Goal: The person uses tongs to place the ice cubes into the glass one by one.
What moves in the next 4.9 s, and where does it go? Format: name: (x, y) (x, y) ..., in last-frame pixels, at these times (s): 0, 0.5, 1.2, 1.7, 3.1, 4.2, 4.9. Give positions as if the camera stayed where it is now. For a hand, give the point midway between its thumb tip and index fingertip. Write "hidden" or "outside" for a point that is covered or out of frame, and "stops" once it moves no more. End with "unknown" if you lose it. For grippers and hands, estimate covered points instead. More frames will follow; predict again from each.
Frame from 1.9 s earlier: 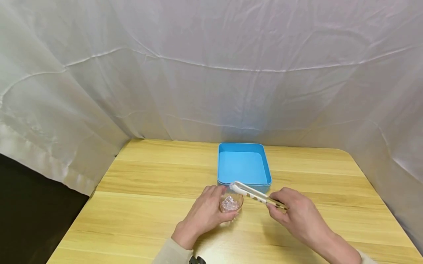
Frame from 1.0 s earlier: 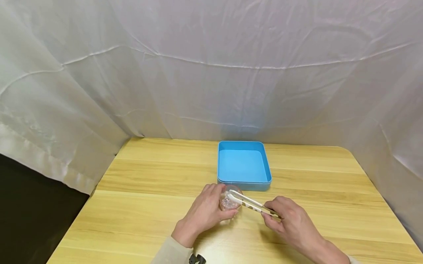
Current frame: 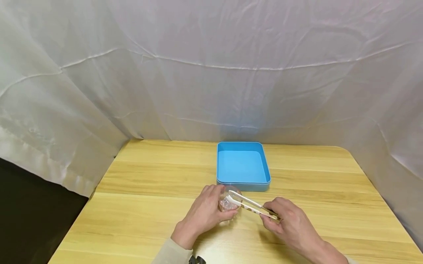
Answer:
white tongs with gold handle: (254, 206) (253, 207) (254, 207) (254, 207) (326, 191) (331, 193) (331, 192)
right hand: (263, 212) (263, 213) (264, 214) (264, 213) (333, 198) (337, 205) (337, 204)

